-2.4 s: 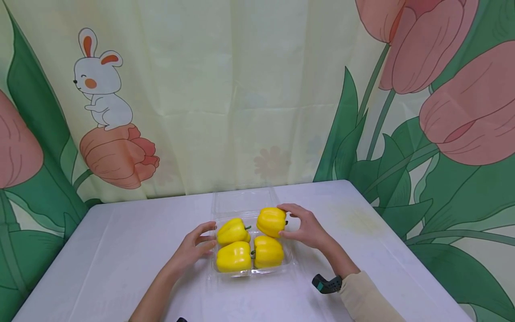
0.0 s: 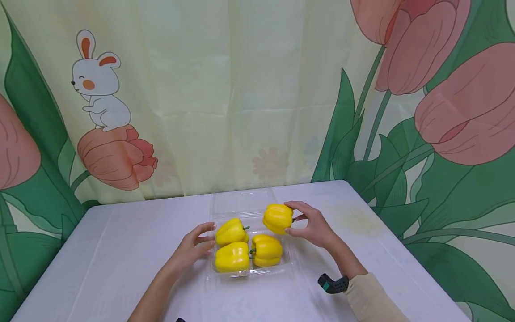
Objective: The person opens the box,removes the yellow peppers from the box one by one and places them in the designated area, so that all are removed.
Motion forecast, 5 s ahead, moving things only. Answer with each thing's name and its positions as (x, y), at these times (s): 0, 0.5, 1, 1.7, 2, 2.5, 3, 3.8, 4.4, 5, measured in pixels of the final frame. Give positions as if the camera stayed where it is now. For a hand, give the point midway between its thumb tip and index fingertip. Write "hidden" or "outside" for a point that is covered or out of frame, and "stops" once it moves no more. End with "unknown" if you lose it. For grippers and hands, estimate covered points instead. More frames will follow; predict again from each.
yellow bell pepper: (278, 218) (280, 218) (282, 218) (285, 217) (286, 217) (288, 217) (291, 216) (295, 215) (297, 216) (300, 218)
right hand: (287, 218) (289, 217) (292, 217) (295, 216) (296, 216) (298, 216) (300, 216) (304, 215) (306, 215) (308, 217)

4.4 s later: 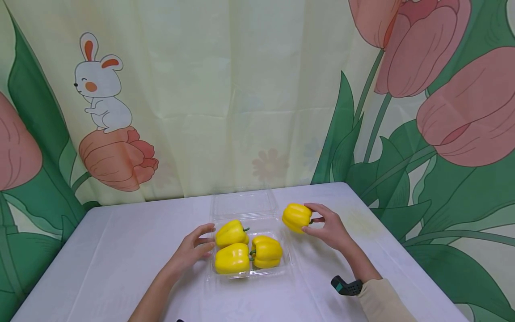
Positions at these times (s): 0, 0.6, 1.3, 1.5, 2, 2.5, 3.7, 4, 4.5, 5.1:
yellow bell pepper: (297, 217) (299, 219) (299, 221) (299, 221) (298, 223) (298, 224) (294, 227) stops

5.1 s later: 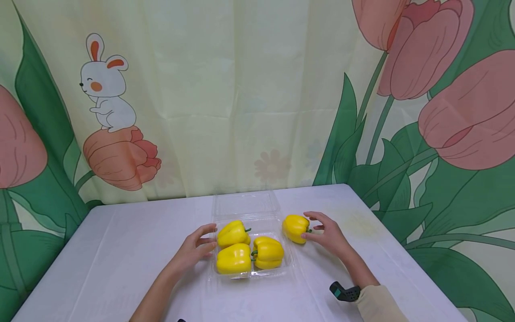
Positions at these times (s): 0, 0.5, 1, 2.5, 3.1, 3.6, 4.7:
right hand: (305, 224) (304, 223) (300, 222) (288, 224) (282, 227) (279, 230) (273, 235)

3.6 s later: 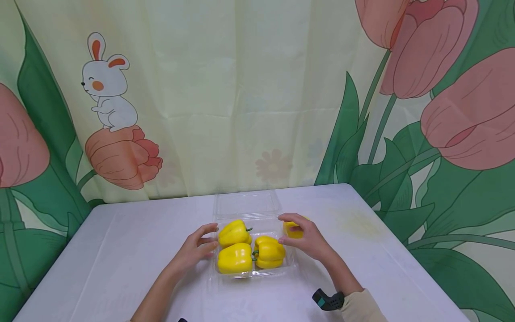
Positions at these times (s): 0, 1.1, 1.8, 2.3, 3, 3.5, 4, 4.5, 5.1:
right hand: (280, 230) (275, 235) (272, 238) (270, 241) (269, 247) (268, 250) stops

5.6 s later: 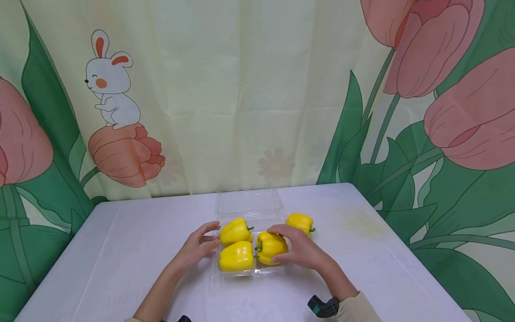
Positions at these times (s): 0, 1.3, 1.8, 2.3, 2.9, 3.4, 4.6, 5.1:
yellow bell pepper: (272, 248) (274, 244) (278, 243) (280, 240) (284, 237) (286, 235) (293, 235) (296, 235)
right hand: (271, 247) (273, 243) (278, 241) (281, 239) (284, 237) (286, 235) (294, 233) (297, 234)

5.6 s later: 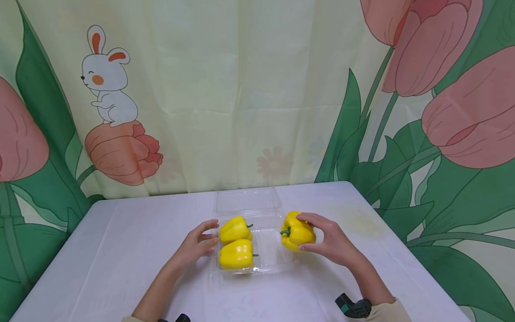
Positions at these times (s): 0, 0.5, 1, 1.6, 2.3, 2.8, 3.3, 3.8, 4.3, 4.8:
yellow bell pepper: (299, 235) (301, 236) (304, 237) (307, 237) (313, 237) (316, 241) (315, 244) (313, 245) stops
right hand: (300, 233) (301, 233) (304, 234) (308, 235) (314, 235) (317, 238) (316, 241) (314, 244) stops

